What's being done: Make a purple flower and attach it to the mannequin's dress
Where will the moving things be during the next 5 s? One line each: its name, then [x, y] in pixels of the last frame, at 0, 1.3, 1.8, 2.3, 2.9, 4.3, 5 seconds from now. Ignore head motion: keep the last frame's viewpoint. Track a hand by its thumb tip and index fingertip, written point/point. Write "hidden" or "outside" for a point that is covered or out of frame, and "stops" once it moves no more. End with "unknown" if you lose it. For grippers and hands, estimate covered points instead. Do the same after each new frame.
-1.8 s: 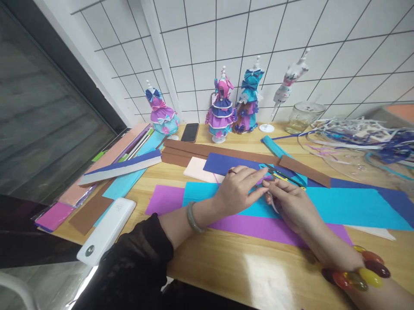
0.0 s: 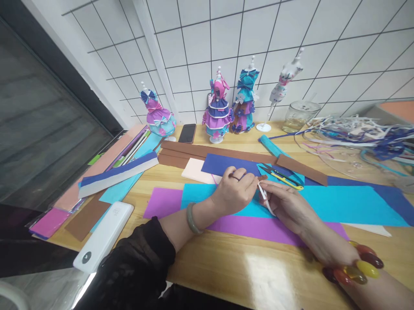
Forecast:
small folded purple paper: [262, 178] [261, 179] [261, 180] [261, 178] [255, 174] [260, 181] [259, 175]
thin white ribbon: [265, 197] [266, 190] [266, 193] [264, 191] [259, 186] [259, 191] [259, 182]
left hand: [255, 188]/[256, 183] [259, 182]/[259, 180] [258, 183]/[258, 183] [258, 182]/[260, 181] [252, 178]/[252, 178] [254, 184]/[257, 185] [256, 179]/[256, 182]
right hand: [261, 184]/[261, 188] [263, 181]/[266, 198] [264, 180]/[263, 189] [267, 179]/[261, 183] [268, 188]/[263, 172] [264, 195]/[255, 192] [261, 186]/[258, 182]

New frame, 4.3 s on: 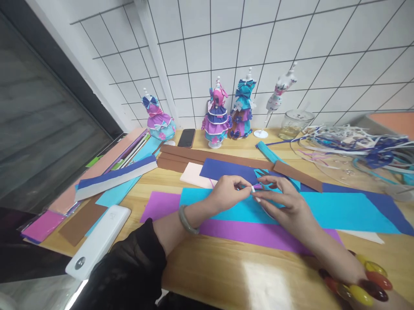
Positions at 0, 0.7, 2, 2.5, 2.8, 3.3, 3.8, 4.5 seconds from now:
small folded purple paper: [257, 186] [256, 180] [252, 181] [255, 193] [264, 200] [266, 195] [267, 200] [258, 194]
thin white ribbon: [256, 196] [256, 187] [253, 188] [265, 208] [271, 211] [272, 214] [271, 214] [263, 206]
left hand: [252, 189]/[254, 190] [253, 184]/[253, 187] [250, 184]/[250, 186] [258, 199]/[258, 200] [261, 200]/[261, 199] [260, 193]/[264, 194] [261, 199]/[263, 198] [255, 196]/[257, 197]
right hand: [261, 200]/[252, 197] [258, 192]/[255, 188] [257, 194]/[260, 173] [260, 194]/[258, 196] [261, 190]/[262, 195] [263, 190]/[262, 189] [267, 187]/[263, 186] [258, 196]/[255, 190]

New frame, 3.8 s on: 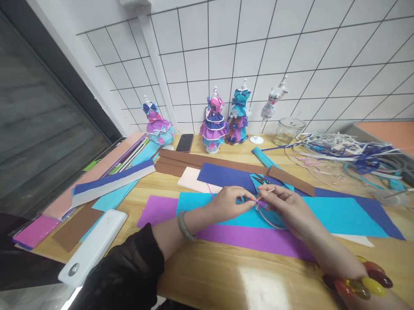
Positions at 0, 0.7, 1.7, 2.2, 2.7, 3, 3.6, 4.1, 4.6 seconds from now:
small folded purple paper: [262, 204] [253, 199] [255, 196] [253, 197] [251, 200] [250, 200] [260, 205] [261, 209] [260, 204]
thin white ribbon: [266, 218] [258, 211] [255, 208] [255, 208] [257, 214] [257, 214] [258, 216] stops
left hand: [256, 203]/[259, 203] [251, 200]/[253, 201] [252, 200]/[252, 198] [254, 198]/[252, 197] [253, 203]/[254, 202] [253, 203]/[254, 202] [254, 207]/[253, 206] [252, 212]/[256, 211] [254, 204]/[255, 206]
right hand: [261, 192]/[258, 191] [253, 200]/[251, 195] [253, 198]/[253, 189] [254, 195]/[255, 185] [252, 198]/[253, 199] [253, 196]/[254, 200] [256, 197]/[261, 202] [255, 199]/[262, 206] [260, 195]/[256, 194]

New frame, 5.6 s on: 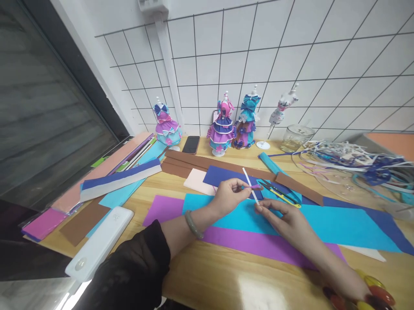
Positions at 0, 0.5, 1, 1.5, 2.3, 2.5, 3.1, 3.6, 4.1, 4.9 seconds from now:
small folded purple paper: [255, 187] [246, 191] [252, 180] [258, 183] [262, 202] [262, 203] [266, 203] [265, 204] [265, 204] [264, 200]
thin white ribbon: [255, 196] [266, 217] [261, 209] [262, 212] [266, 221] [272, 220] [273, 220] [273, 220] [273, 220] [262, 213]
left hand: [252, 189]/[250, 190] [250, 194]/[251, 195] [251, 183]/[245, 182] [259, 186]/[251, 184] [267, 204]/[262, 203] [267, 209]/[264, 206] [270, 210]/[267, 208] [272, 211]/[267, 207] [274, 210]/[268, 206] [267, 206]/[261, 201]
right hand: [258, 209]/[254, 210] [260, 210]/[251, 205] [262, 215]/[249, 211] [272, 207]/[266, 201] [275, 216]/[264, 212] [276, 210]/[269, 207] [277, 206]/[272, 204] [276, 205]/[272, 204] [276, 205]/[273, 203] [269, 209]/[267, 195]

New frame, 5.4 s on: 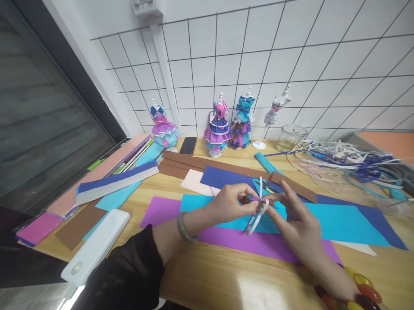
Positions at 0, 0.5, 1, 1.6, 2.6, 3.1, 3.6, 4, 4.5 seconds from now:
small folded purple paper: [260, 200] [265, 203] [263, 203] [256, 207] [262, 204] [262, 197] [258, 197] [257, 193] [260, 189]
thin white ribbon: [259, 215] [263, 220] [260, 216] [258, 217] [267, 220] [267, 217] [267, 216] [264, 212] [263, 212]
left hand: [264, 205]/[259, 202] [262, 207]/[264, 204] [264, 205]/[262, 207] [262, 199]/[259, 205] [259, 207]/[253, 210] [270, 210]/[270, 193] [267, 204]/[265, 190] [260, 201]/[259, 184] [261, 204]/[257, 182]
right hand: [267, 208]/[278, 182] [267, 207]/[267, 205] [265, 211]/[265, 210] [270, 217]/[263, 213] [275, 216]/[273, 213] [274, 209]/[275, 207] [268, 204]/[269, 204] [266, 202]/[264, 200] [272, 202]/[270, 199]

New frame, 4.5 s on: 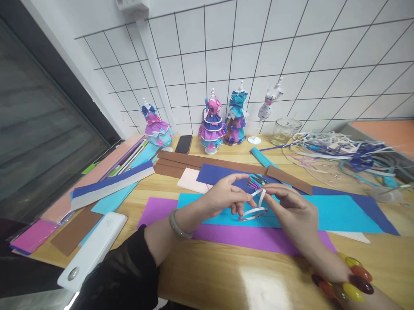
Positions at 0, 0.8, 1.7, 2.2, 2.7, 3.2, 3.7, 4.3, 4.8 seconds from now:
small folded purple paper: [255, 184] [253, 191] [260, 185] [254, 191] [250, 195] [252, 190] [244, 179] [244, 181] [246, 185]
thin white ribbon: [258, 207] [251, 207] [262, 209] [261, 216] [258, 218] [256, 213] [254, 206] [257, 214] [280, 223]
left hand: [255, 199]/[251, 177] [255, 202]/[255, 186] [262, 218]/[257, 184] [256, 199]/[259, 184] [253, 198]/[256, 199] [246, 192]/[249, 193] [238, 183]/[242, 184] [238, 184]/[240, 186] [241, 191]/[240, 191]
right hand: [266, 196]/[264, 194] [261, 198]/[263, 197] [266, 192]/[268, 188] [261, 196]/[261, 194] [258, 200]/[258, 198] [256, 199]/[253, 184] [252, 203]/[249, 208] [252, 203]/[249, 209] [261, 195]/[260, 209]

